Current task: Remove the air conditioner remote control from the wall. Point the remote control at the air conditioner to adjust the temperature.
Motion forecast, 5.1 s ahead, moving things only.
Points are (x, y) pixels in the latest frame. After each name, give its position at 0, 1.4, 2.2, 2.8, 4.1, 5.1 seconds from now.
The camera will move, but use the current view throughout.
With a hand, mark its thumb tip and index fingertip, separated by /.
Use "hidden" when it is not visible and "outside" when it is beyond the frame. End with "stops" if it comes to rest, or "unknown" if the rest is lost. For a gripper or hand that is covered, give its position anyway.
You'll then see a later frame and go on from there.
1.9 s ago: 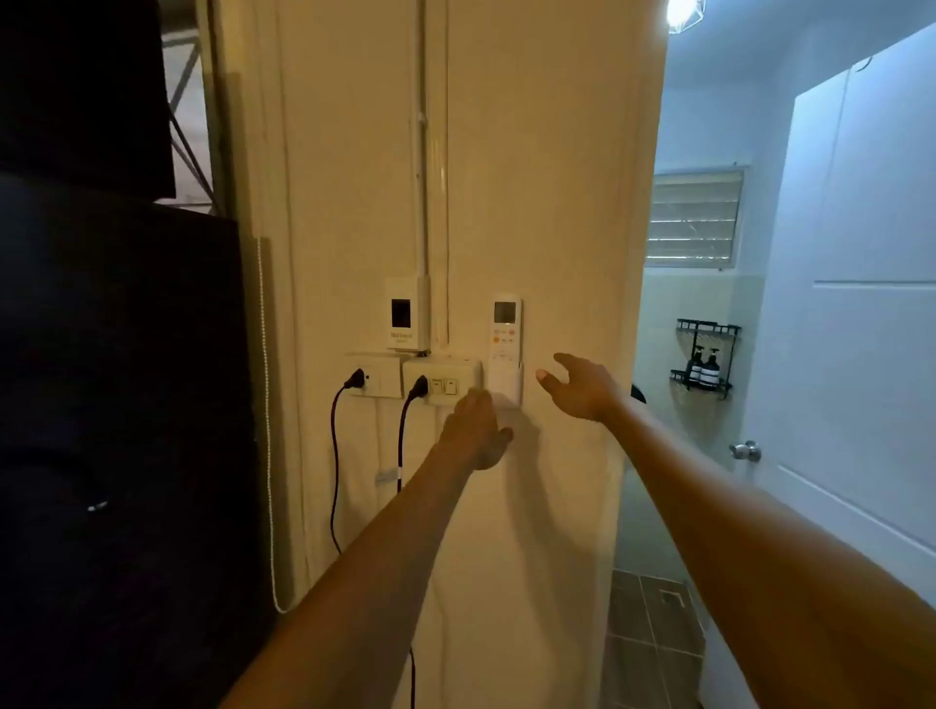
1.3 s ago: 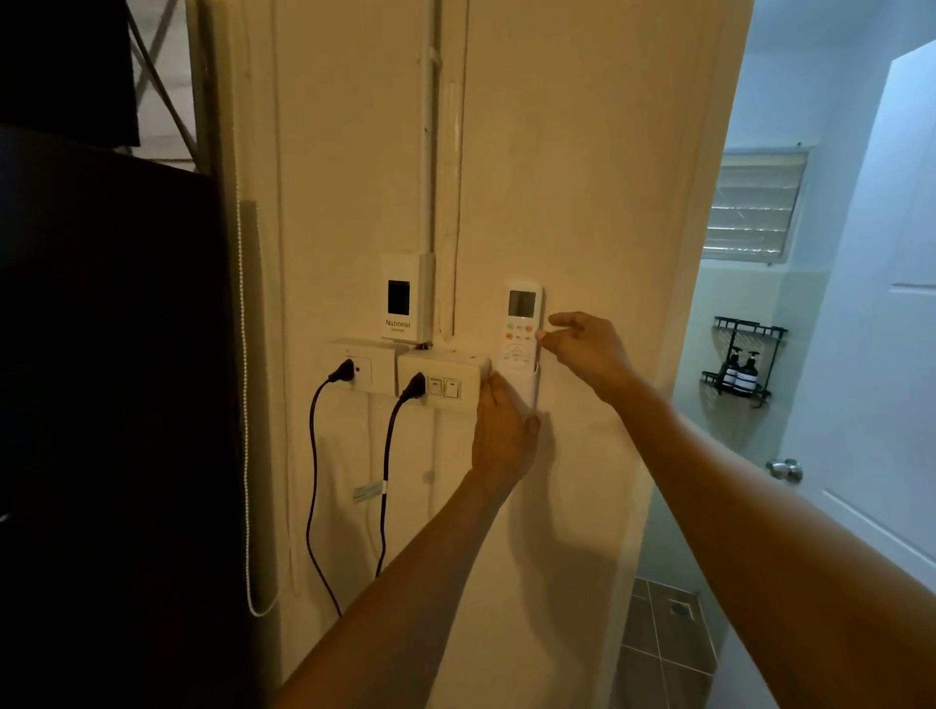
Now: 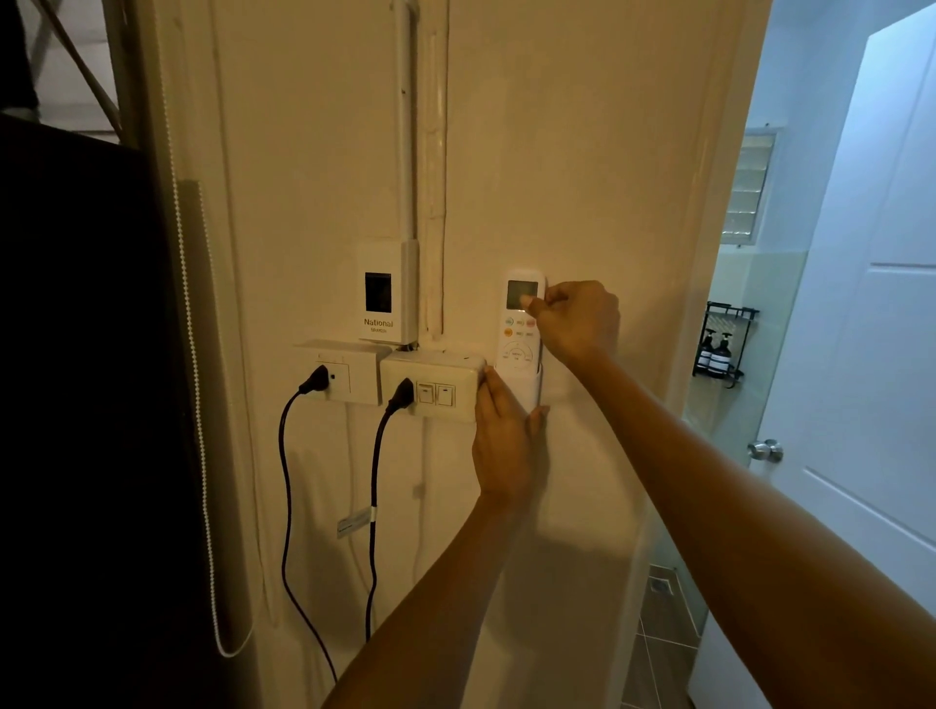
white air conditioner remote: (519, 339) (555, 349) (457, 409) hidden hidden hidden
left hand: (545, 401)/(486, 364) (508, 387)/(503, 376) (438, 400)/(451, 398) unknown
right hand: (527, 293)/(536, 307) (558, 298)/(572, 304) (466, 340)/(469, 340) unknown

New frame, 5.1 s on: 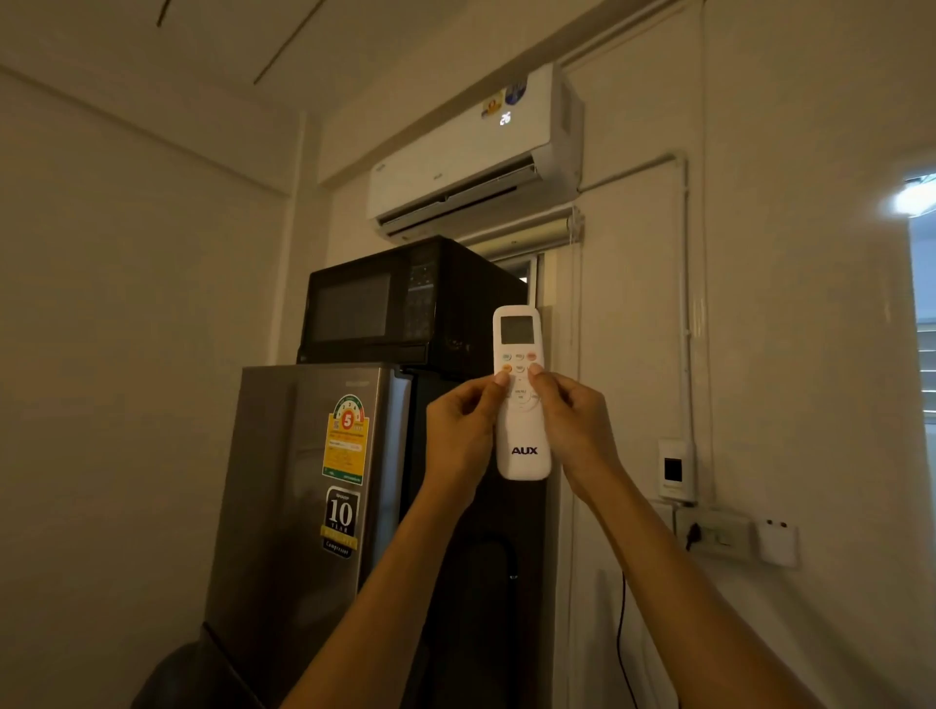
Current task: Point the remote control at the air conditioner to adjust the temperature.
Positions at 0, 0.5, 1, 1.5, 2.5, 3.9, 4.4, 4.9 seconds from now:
white air conditioner remote: (521, 390) (531, 375) (530, 326) (524, 311) (521, 325) (521, 340) stops
left hand: (504, 378)/(513, 377) (511, 354)/(522, 357) (513, 307)/(522, 308) (503, 294)/(513, 293) (502, 306)/(509, 306) (504, 326)/(513, 322) stops
right hand: (535, 370)/(527, 371) (548, 354)/(540, 355) (547, 303)/(539, 310) (538, 288)/(533, 295) (537, 301)/(529, 311) (537, 319)/(528, 323) stops

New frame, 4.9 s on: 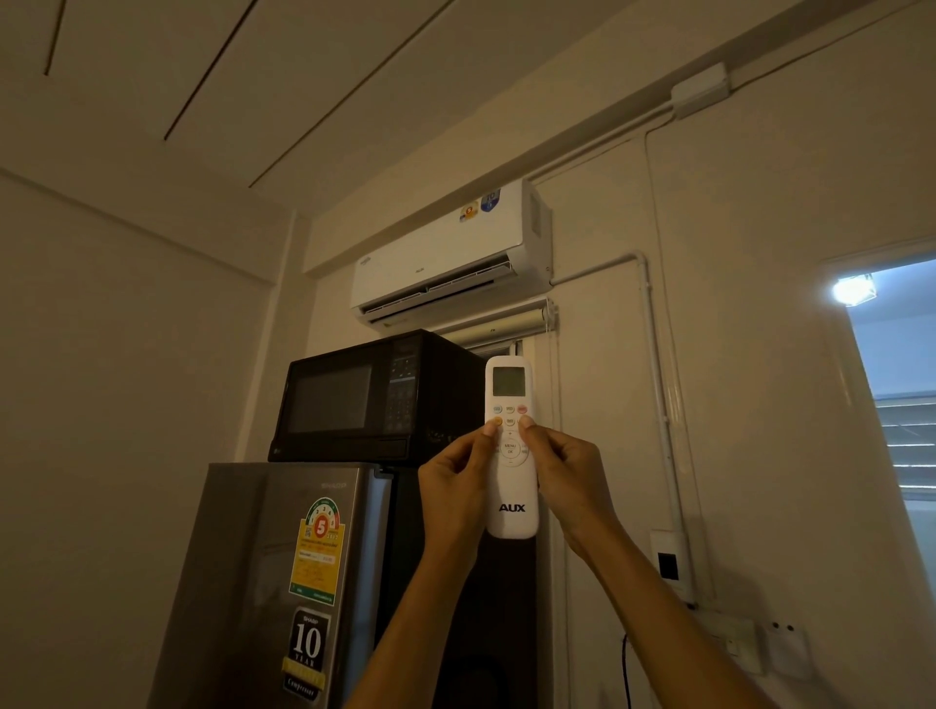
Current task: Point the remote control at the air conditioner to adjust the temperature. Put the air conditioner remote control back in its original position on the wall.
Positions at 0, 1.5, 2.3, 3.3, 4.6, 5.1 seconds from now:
white air conditioner remote: (510, 446) (509, 445) (515, 481) (705, 679) (836, 623) (800, 573)
left hand: (491, 433)/(500, 428) (491, 431)/(498, 426) (497, 469)/(505, 464) (687, 663)/(695, 656) (809, 652)/(765, 621) (817, 664)/(756, 626)
right hand: (526, 424)/(516, 426) (523, 422)/(513, 424) (528, 455)/(518, 462) (720, 668)/(703, 658) (846, 620)/(836, 619) (804, 573)/(803, 570)

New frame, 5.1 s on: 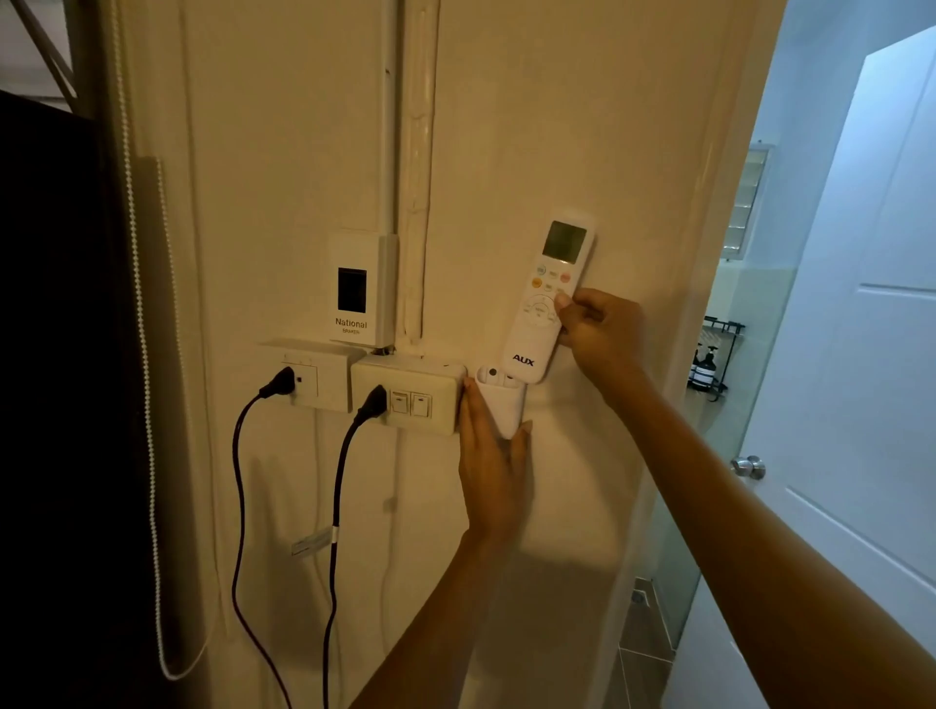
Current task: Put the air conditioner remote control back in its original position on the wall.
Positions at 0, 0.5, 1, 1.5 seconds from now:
white air conditioner remote: (548, 300) (510, 318) (504, 331) (504, 352)
right hand: (555, 298)/(554, 296) (522, 314)/(524, 306) (514, 327)/(523, 326) (517, 349)/(521, 355)

